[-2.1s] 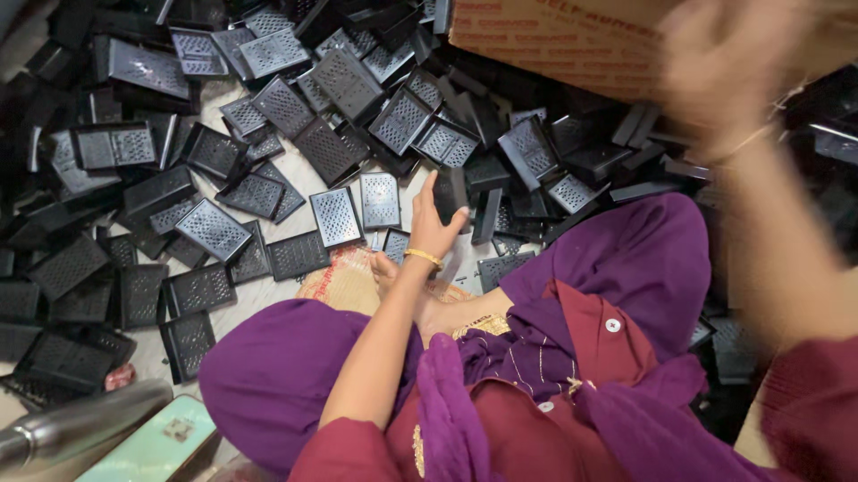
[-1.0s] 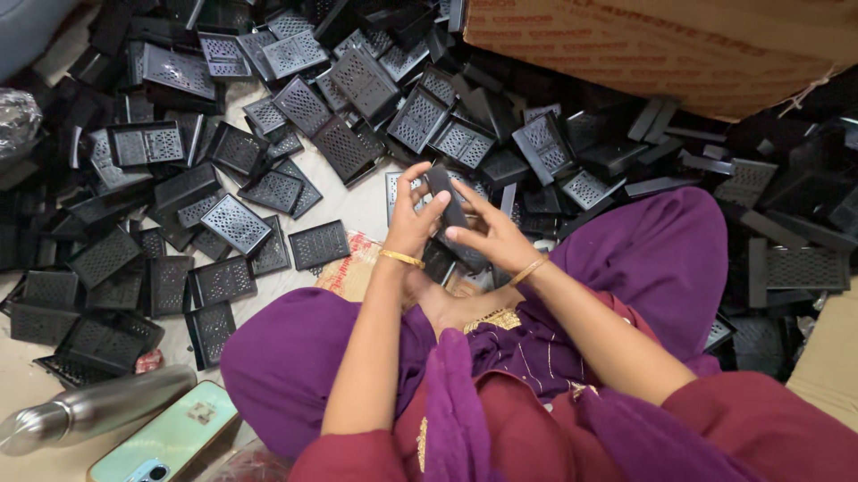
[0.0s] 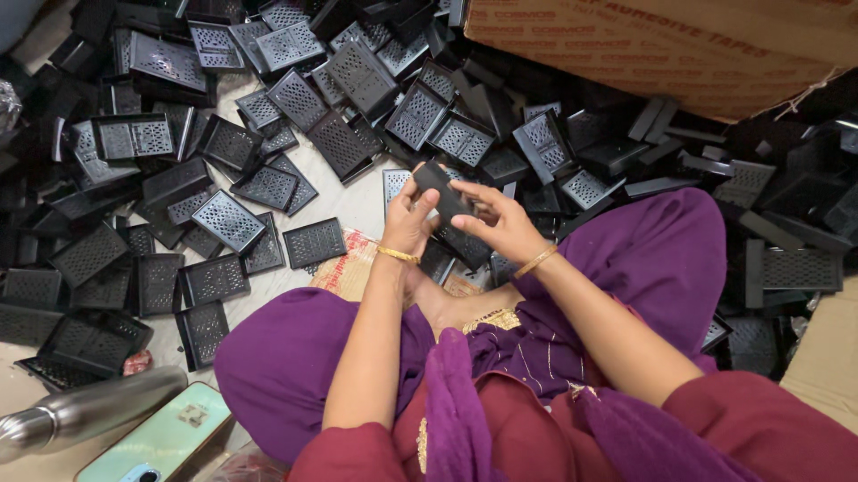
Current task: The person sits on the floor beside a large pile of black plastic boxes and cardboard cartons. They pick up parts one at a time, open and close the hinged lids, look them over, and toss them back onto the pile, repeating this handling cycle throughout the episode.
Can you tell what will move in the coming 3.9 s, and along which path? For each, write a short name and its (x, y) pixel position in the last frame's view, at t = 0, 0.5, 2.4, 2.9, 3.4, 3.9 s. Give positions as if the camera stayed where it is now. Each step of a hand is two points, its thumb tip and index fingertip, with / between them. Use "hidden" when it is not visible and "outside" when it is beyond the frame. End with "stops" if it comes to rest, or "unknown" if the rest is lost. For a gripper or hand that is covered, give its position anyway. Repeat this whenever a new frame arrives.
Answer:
large cardboard carton: (657, 51) (657, 51) hidden hidden outside outside
left hand: (434, 191)/(430, 166) (417, 183)/(418, 167) (424, 208)/(427, 197) (428, 208)/(431, 199) (367, 114)/(366, 97) outside

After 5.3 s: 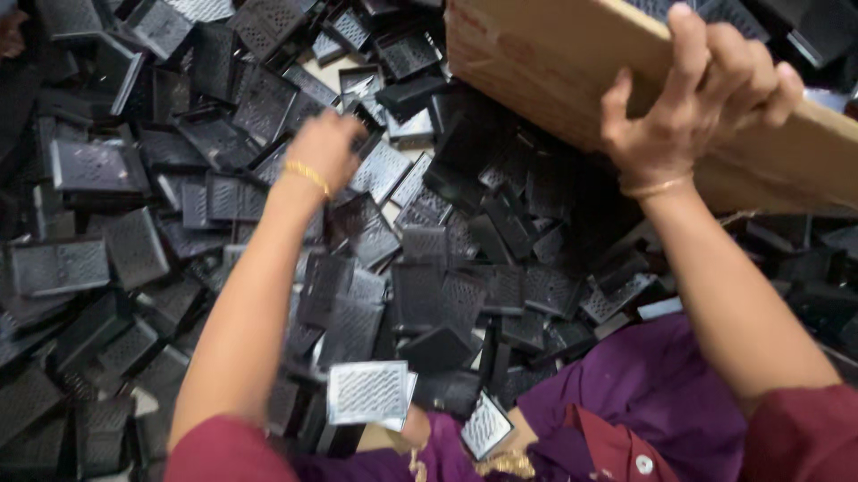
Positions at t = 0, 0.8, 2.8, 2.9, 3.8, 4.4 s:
large cardboard carton: (643, 107) (629, 105) hidden hidden (660, 105) (673, 105)
left hand: (356, 161)/(362, 137) (345, 88)/(351, 83) (269, 78)/(232, 22) (319, 110)/(294, 54) (392, 353)/(395, 332) (310, 141)/(278, 114)
right hand: (635, 94)/(680, 25) (667, 125)/(738, 55) unknown

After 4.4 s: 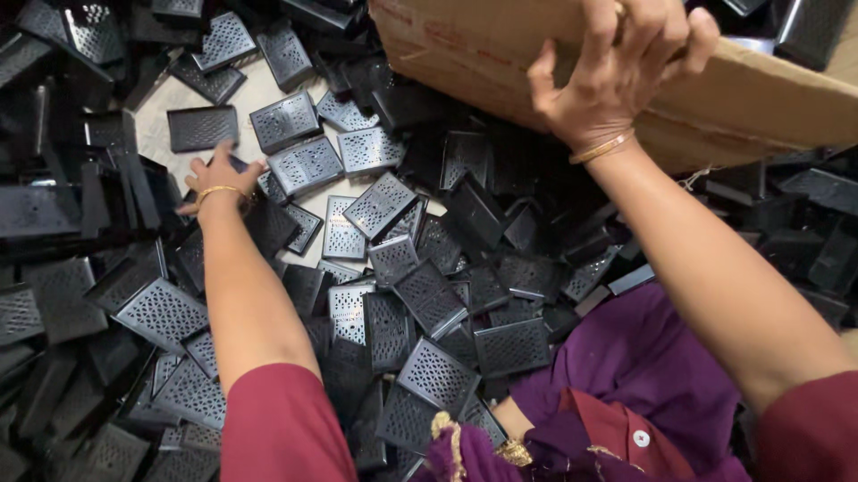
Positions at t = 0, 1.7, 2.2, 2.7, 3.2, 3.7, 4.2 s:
large cardboard carton: (617, 78) hidden (607, 73) (592, 77) (613, 99) stops
black perforated plastic box: hidden hidden (338, 191) (315, 230) (390, 264) (415, 258) (415, 260)
left hand: (267, 158)/(230, 135) (343, 272)/(343, 257) (332, 215)/(318, 198) (324, 248)/(304, 239) (388, 277)/(364, 261) (411, 279)/(389, 261) (396, 275)/(399, 260)

